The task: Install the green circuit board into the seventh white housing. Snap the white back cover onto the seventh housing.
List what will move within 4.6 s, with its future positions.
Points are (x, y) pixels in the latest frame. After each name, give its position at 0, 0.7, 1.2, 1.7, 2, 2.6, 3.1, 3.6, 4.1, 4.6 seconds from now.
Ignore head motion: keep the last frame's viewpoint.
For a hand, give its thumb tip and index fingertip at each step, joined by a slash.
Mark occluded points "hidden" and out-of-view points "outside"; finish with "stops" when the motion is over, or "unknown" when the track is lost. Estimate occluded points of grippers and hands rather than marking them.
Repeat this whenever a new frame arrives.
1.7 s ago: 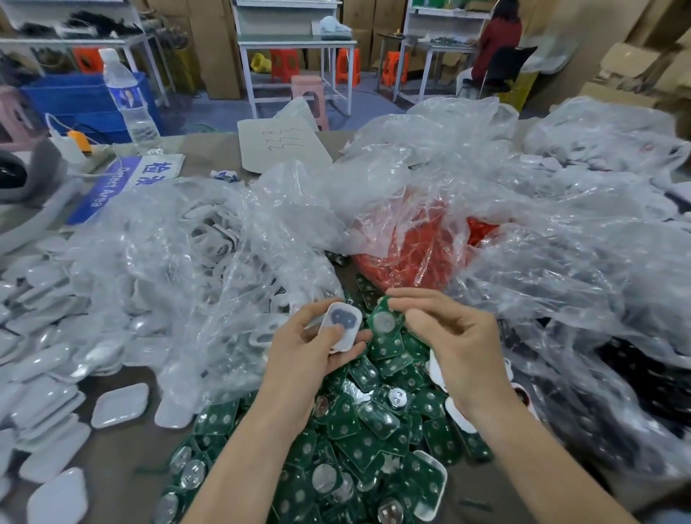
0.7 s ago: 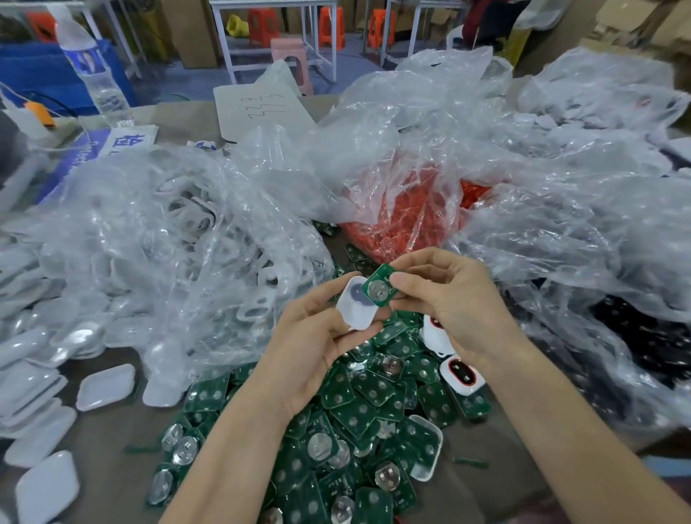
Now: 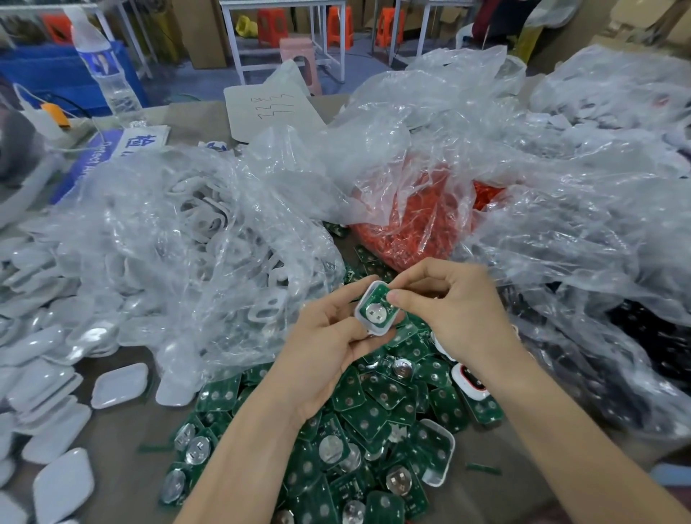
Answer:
white housing (seventh): (376, 308) (380, 310) (387, 311) (391, 306) (395, 301) (352, 302) (330, 300) (334, 309) (333, 311) (362, 330)
green circuit board: (378, 307) (380, 307) (387, 310) (391, 305) (395, 300) (351, 299) (329, 297) (334, 306) (333, 308) (362, 329)
white back cover: (120, 386) (120, 386) (120, 386) (120, 386) (120, 386) (120, 386) (105, 387) (348, 241) (392, 241) (400, 250)
left hand: (376, 325)/(385, 281) (378, 311)/(390, 283) (379, 325)/(399, 285) (387, 312)/(395, 305) (390, 310)/(398, 300) (340, 308)/(349, 301) (333, 302)/(332, 283) (337, 309)/(343, 285) (335, 313)/(340, 291) (363, 341)/(397, 271)
right hand: (384, 295)/(388, 290) (383, 296)/(392, 283) (391, 293)/(393, 290) (397, 291)/(397, 290) (402, 301)/(405, 287) (280, 262)/(280, 246) (124, 371)/(125, 381) (366, 264)/(351, 250) (402, 267)/(384, 251) (406, 263)/(405, 259)

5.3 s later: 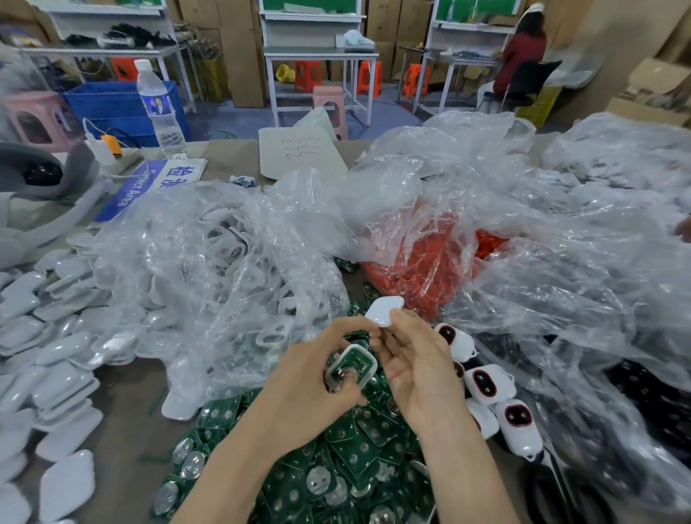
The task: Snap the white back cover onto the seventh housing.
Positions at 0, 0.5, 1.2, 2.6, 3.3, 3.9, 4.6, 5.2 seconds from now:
white housing (seventh): (352, 368) (353, 370) (350, 362) (347, 349) (355, 348) (360, 337) (350, 333) (351, 327)
green circuit board: (352, 367) (353, 369) (350, 360) (347, 347) (353, 346) hidden hidden hidden
white back cover: (384, 311) (384, 311) (382, 308) (383, 319) (373, 338) (366, 334) (354, 333) (353, 325)
left hand: (356, 378)/(387, 326) (355, 380)/(386, 324) (353, 370)/(381, 325) (343, 352)/(364, 312) (343, 343)/(366, 323) (345, 337)/(370, 312) (345, 334)/(358, 308) (342, 336)/(360, 297)
right hand: (388, 314)/(384, 310) (390, 315)/(386, 312) (390, 316)/(374, 309) (394, 316)/(384, 300) (351, 366)/(358, 309) (332, 368)/(356, 313) (334, 357)/(344, 297) (336, 357)/(346, 297)

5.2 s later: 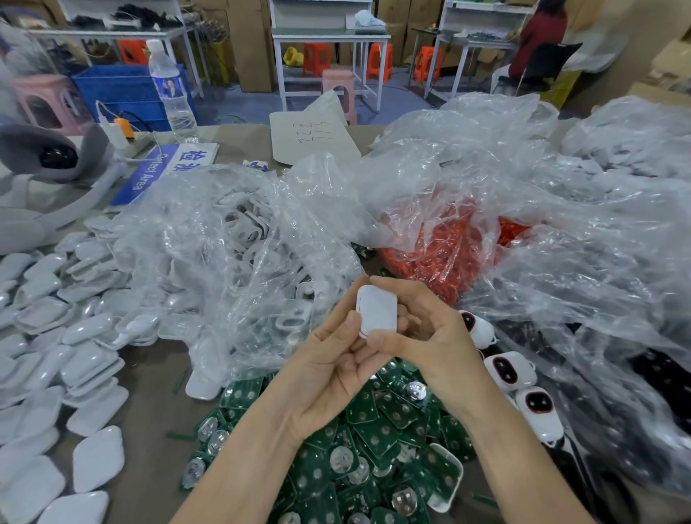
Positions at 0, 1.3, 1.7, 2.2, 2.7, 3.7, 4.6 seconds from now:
white housing (seventh): (376, 312) (379, 322) (378, 322) (372, 318) (378, 319) (374, 330) (379, 321)
white back cover: (377, 310) (379, 322) (379, 321) (375, 318) (380, 318) (376, 329) (380, 319)
left hand: (369, 321)/(383, 283) (379, 322)/(384, 291) (380, 322)/(388, 289) (361, 312)/(375, 291) (372, 327)/(376, 290) (376, 320)/(379, 310) (383, 329)/(384, 306)
right hand: (360, 341)/(370, 282) (385, 308)/(379, 285) (390, 310)/(382, 288) (364, 337)/(374, 288) (365, 337)/(377, 296) (386, 326)/(380, 304) (387, 316)/(394, 288)

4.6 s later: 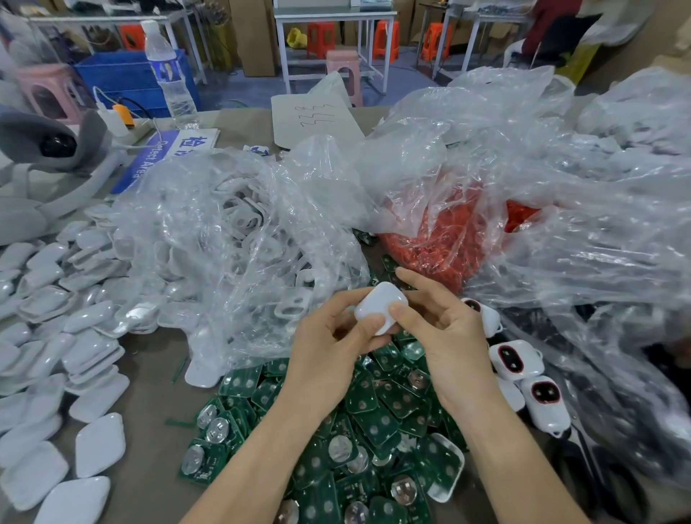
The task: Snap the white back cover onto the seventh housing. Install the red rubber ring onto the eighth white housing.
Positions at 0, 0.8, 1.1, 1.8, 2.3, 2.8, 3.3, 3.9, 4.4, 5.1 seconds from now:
white housing (seventh): (381, 308) (383, 312) (385, 303) (381, 304) (500, 330) stops
white housing (eighth): hidden hidden hidden hidden hidden hidden hidden (298, 202) (374, 263) (359, 289)
red rubber ring: hidden hidden hidden hidden hidden hidden hidden (507, 212) (439, 219) (375, 281)
left hand: (384, 316)/(385, 293) (382, 307)/(389, 311) (377, 306)/(384, 288) (373, 312)/(379, 307) (286, 276)/(301, 261) unknown
right hand: (389, 303)/(395, 274) (389, 308)/(384, 290) (386, 310)/(384, 284) (380, 318)/(386, 271) (503, 322)/(488, 309) (467, 311)/(463, 305) (524, 217)/(520, 218) (523, 201)/(519, 201) (440, 225)/(445, 208) (377, 288)/(378, 264)

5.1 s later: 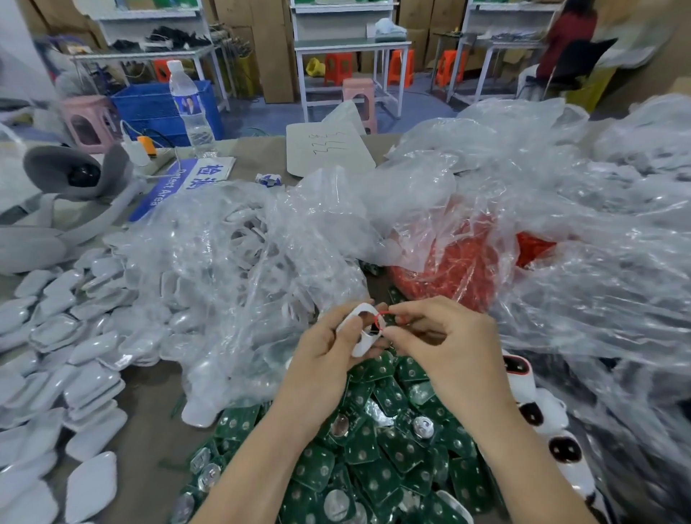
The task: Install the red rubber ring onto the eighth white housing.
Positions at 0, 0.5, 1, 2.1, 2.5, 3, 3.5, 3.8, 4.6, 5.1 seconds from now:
red rubber ring: (377, 322) (373, 318) (372, 317) (371, 316) (362, 317) (363, 318) (363, 320) (366, 323) (373, 326) (372, 317)
left hand: (361, 317)/(377, 305) (365, 323)/(382, 306) (367, 321)/(392, 306) (371, 323)/(389, 301) (356, 317)/(376, 306) (362, 319)/(371, 308) (372, 326)/(383, 326) (372, 319)/(389, 325) (356, 316)/(385, 323) (362, 322)/(384, 314)
right hand: (379, 329)/(379, 305) (378, 325)/(378, 305) (379, 327)/(379, 306) (380, 324)/(380, 304) (363, 329)/(364, 307) (375, 329)/(371, 317) (381, 330)/(360, 324) (385, 330)/(359, 324) (382, 324)/(371, 330) (380, 323)/(380, 298)

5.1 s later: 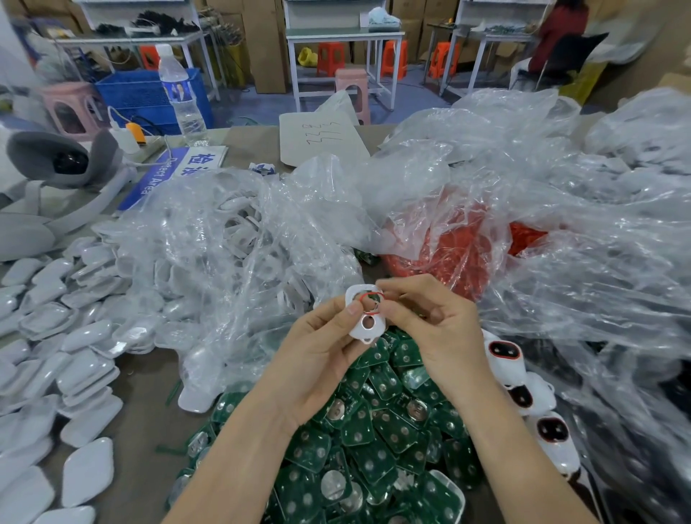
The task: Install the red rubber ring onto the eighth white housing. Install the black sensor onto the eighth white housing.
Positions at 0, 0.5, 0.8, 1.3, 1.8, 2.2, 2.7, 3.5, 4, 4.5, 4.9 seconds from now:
white housing (eighth): (366, 312) (369, 315) (371, 319) (369, 325) (375, 326) (376, 326) (379, 333) (360, 331) (356, 319) (379, 333) (382, 333)
red rubber ring: (369, 301) (372, 302) (374, 306) (373, 310) (377, 311) (376, 313) (379, 319) (360, 318) (355, 308) (380, 324) (384, 323)
left hand: (359, 306)/(381, 298) (355, 305)/(380, 302) (356, 307)/(381, 307) (359, 310)/(382, 308) (366, 315)/(389, 314) (375, 312)/(390, 316) (384, 324)/(391, 327) (366, 308)/(374, 316) (348, 298)/(362, 311) (392, 350)/(394, 287) (396, 343)/(404, 293)
right hand: (377, 307)/(377, 283) (370, 310)/(372, 288) (370, 312)/(371, 291) (371, 317)/(372, 306) (368, 325)/(380, 300) (392, 314)/(369, 302) (391, 320)/(376, 312) (367, 315)/(361, 312) (621, 311)/(614, 328) (690, 432)/(676, 405) (687, 358)/(690, 346)

